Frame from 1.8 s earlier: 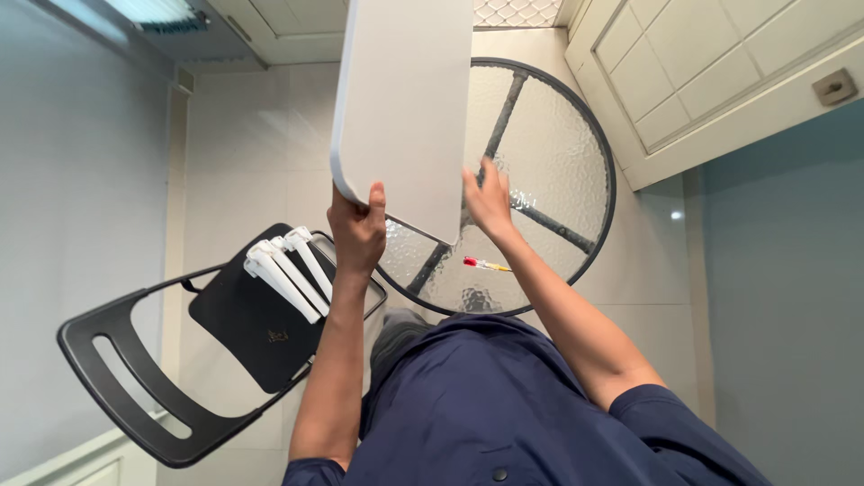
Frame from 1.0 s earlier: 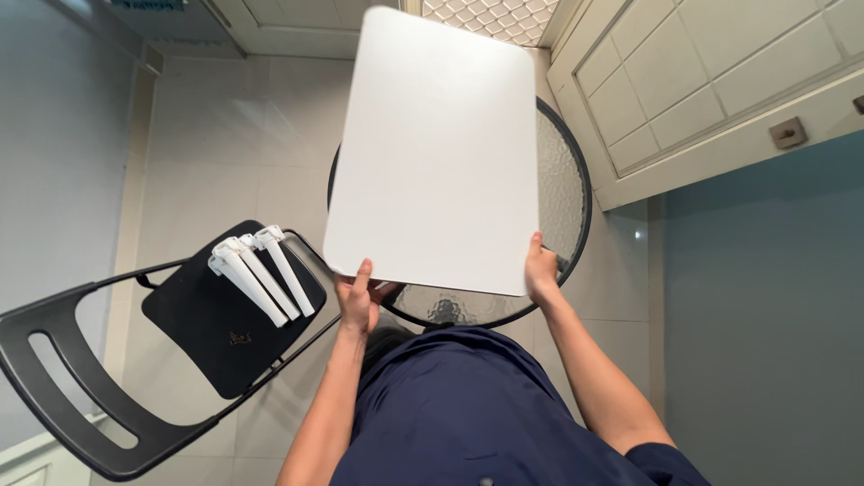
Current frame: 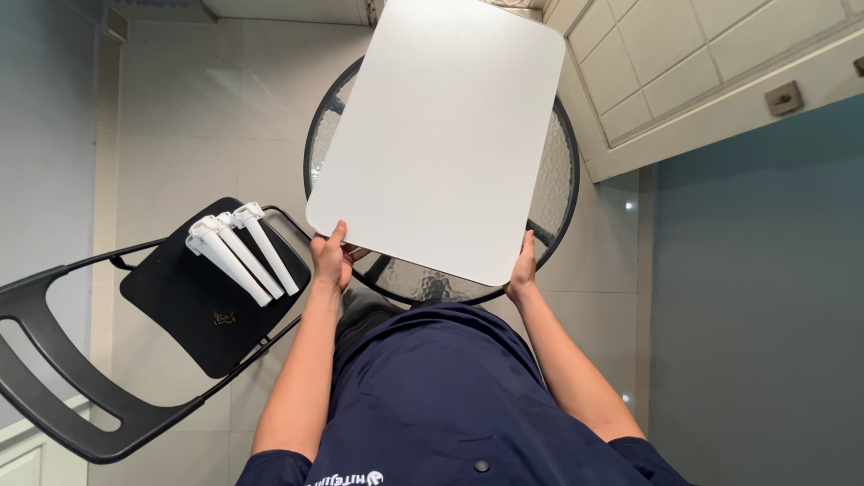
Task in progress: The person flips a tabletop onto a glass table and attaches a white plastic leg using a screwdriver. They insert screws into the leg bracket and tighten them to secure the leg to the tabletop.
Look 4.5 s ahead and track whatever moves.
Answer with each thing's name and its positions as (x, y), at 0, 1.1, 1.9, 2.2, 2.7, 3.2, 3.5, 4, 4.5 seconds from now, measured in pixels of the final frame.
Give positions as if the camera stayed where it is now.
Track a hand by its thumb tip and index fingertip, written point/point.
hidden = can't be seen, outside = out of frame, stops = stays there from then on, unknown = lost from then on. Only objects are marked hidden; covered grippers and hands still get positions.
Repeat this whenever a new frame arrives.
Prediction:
white and wood-grain tabletop: (437, 135) (412, 148) (403, 151) (399, 141) (444, 140) (491, 155) (487, 153) (481, 169) (475, 163)
red-handled screwdriver: hidden (516, 231) (544, 209) (553, 158) (583, 62) (680, 113) (656, 165) (614, 209) (600, 230)
left hand: (342, 223)/(346, 217) (312, 230)/(320, 226) (303, 226)/(289, 207) (302, 219)/(282, 196) (341, 250)/(336, 229) (347, 264)/(361, 244) (359, 240)/(354, 215) (349, 237)/(357, 237) (351, 225)/(348, 223)
right hand: (531, 233)/(503, 227) (514, 246)/(520, 252) (533, 216)/(530, 219) (533, 158)/(524, 153) (567, 55)/(545, 64) (640, 112)/(643, 107) (621, 167)/(627, 157) (592, 206)/(584, 215) (567, 227)/(569, 234)

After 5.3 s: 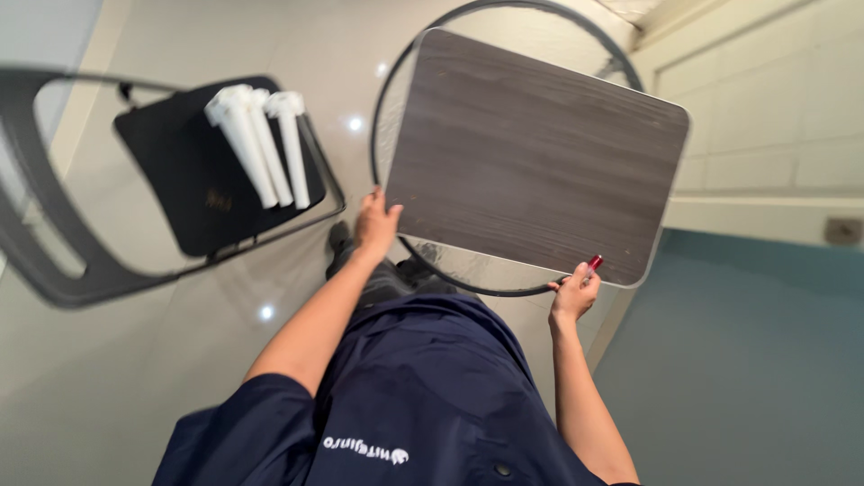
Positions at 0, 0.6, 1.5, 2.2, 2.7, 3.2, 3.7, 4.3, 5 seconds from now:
white and wood-grain tabletop: (537, 158) (557, 183) stops
red-handled screwdriver: (591, 269) (435, 220) (365, 247) (303, 133) (448, 203) (469, 221) (466, 216) (458, 220) (465, 222)
white plastic table leg: (247, 146) (247, 146) (258, 129) (332, 131) (461, 178) (493, 215) (485, 203) stops
left hand: (398, 207)/(377, 186) (323, 248)/(319, 238) (265, 156)/(244, 153) (316, 192)/(301, 178) (379, 229)/(376, 216) (398, 223)/(394, 211) (408, 235)/(395, 208) (415, 241)/(404, 199) (418, 238)/(411, 200)
right hand: (585, 263)/(580, 266) (426, 224)/(435, 217) (359, 252)/(363, 243) (281, 144)/(299, 121) (441, 210)/(449, 179) (481, 230)/(462, 203) (479, 224)/(454, 196) (472, 224)/(448, 199) (470, 217)/(460, 194)

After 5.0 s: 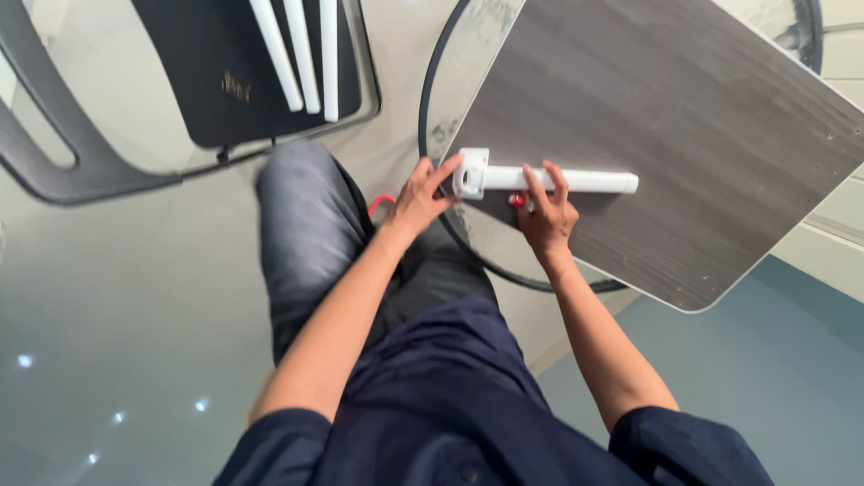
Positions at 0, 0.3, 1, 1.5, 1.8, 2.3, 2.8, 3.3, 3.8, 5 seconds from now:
red-handled screwdriver: (521, 203) (522, 202) (532, 209) (536, 214) (538, 219) (550, 224) (550, 214) (536, 215) (539, 211) (549, 215)
white plastic table leg: (544, 178) (545, 178) (544, 186) (540, 197) (536, 201) (533, 203) (533, 195) (525, 197) (540, 201) (546, 199)
right hand: (528, 194)/(527, 168) (530, 198)/(527, 170) (536, 202)/(536, 177) (537, 209)/(538, 184) (541, 217)/(540, 191) (549, 214)/(550, 198) (546, 207)/(548, 191) (535, 206)/(534, 189) (533, 203)/(539, 191) (545, 205)/(545, 190)

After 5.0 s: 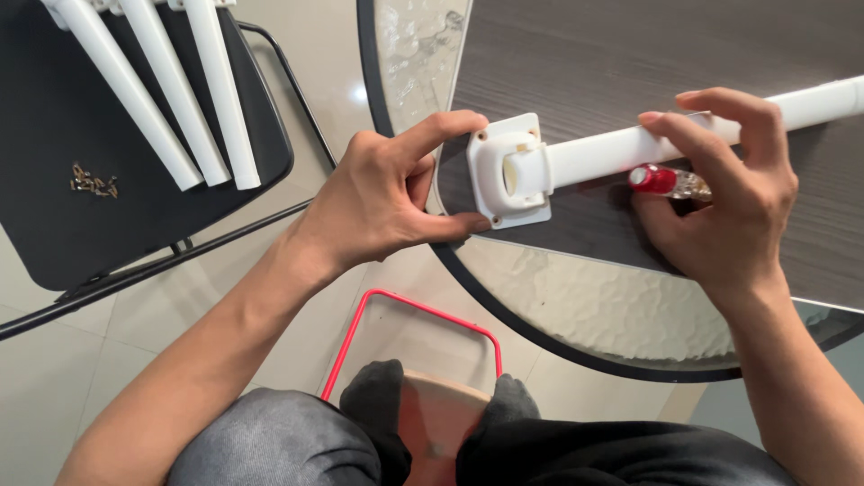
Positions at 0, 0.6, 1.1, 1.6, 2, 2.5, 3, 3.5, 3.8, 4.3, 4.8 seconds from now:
red-handled screwdriver: (675, 184) (679, 165) (732, 123) (729, 161) (725, 238) outside (826, 180) (719, 209) (712, 216) (689, 222) (760, 191)
white plastic table leg: (668, 140) (640, 133) (652, 128) (652, 128) (652, 128) (652, 128) (652, 128) (623, 167) (616, 164) (653, 158) (655, 154)
small metal screw: hidden hidden hidden hidden hidden hidden hidden (586, 253) (581, 244) (568, 259) hidden
left hand: (482, 227)/(484, 131) (488, 220)/(455, 114) (489, 198)/(466, 154) (150, 181)/(130, 170) (111, 180)/(118, 182) (442, 158)/(445, 144) (578, 253)/(588, 245) (563, 271)/(576, 269) (560, 264)/(570, 256) (560, 253)/(572, 246) (568, 251)/(568, 238)
right hand: (655, 172)/(653, 132) (662, 160)/(670, 110) (678, 158)/(684, 152) (549, 147)/(586, 92) (600, 197)/(680, 105) outside (818, 176)/outside (708, 205)/(807, 170) (705, 209)/(803, 178) (683, 224)/(769, 189) (718, 185)/(734, 163)

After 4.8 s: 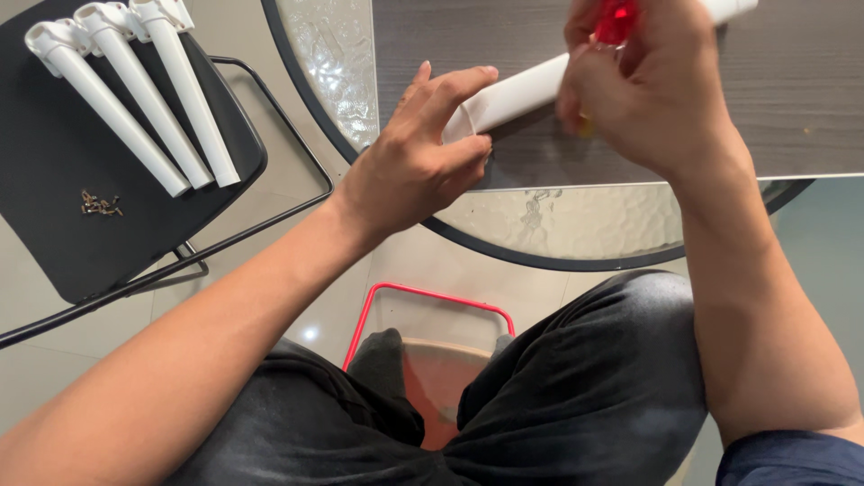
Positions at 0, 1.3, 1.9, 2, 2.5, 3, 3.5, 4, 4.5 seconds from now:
red-handled screwdriver: (606, 47) (562, 125) (551, 139) (550, 141) (548, 137) (596, 167) (599, 162) (584, 162) (567, 164)
white plastic table leg: (567, 76) (557, 63) (565, 62) (563, 67) (577, 58) (559, 67) (559, 67) (565, 65) (557, 74)
small metal screw: hidden (493, 152) (487, 150) (488, 148) (490, 141) (519, 141) (519, 142) (498, 152) (487, 155)
left hand: (488, 159)/(483, 145) (473, 197)/(497, 99) (470, 194)/(488, 76) (471, 196)/(487, 76) (470, 191)/(492, 73) (495, 171)/(513, 120) (512, 153)/(498, 144) (464, 207)/(481, 68) (461, 203)/(478, 72)
right hand: (575, 54)/(576, 28) (501, 157)/(514, 106) (494, 148)/(501, 101) (494, 150)/(501, 101) (498, 142)/(506, 97) (529, 149)/(548, 89) (531, 141)/(551, 84) (513, 143)/(545, 108) (494, 145)/(531, 117)

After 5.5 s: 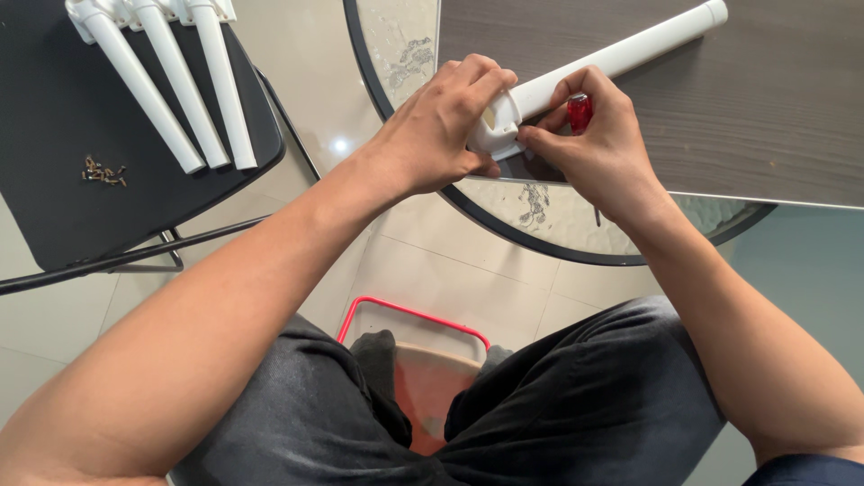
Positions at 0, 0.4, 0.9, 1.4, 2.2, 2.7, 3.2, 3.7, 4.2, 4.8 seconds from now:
red-handled screwdriver: (585, 142) (581, 138) (598, 142) (585, 137) (589, 136) (592, 90) (578, 89) (549, 96) (557, 96) (550, 95)
white plastic table leg: (597, 69) (600, 73) (579, 65) (600, 65) (594, 64) (591, 70) (603, 73) (618, 68) stops
left hand: (490, 173)/(512, 82) (489, 169)/(510, 86) (492, 166)/(501, 82) (483, 180)/(499, 96) (488, 180)/(504, 92) (495, 173)/(508, 91) (496, 174)/(514, 91) (550, 136)/(552, 77) (555, 110)/(565, 30) (550, 102)/outside
right hand: (524, 131)/(552, 108) (523, 134)/(545, 110) (538, 115)/(569, 98) (524, 133)/(555, 106) (535, 121)/(560, 102) (598, 77)/(611, 44) (561, 83)/(583, 55) (561, 79)/(558, 53) (567, 81)/(573, 57) (566, 81)/(572, 51)

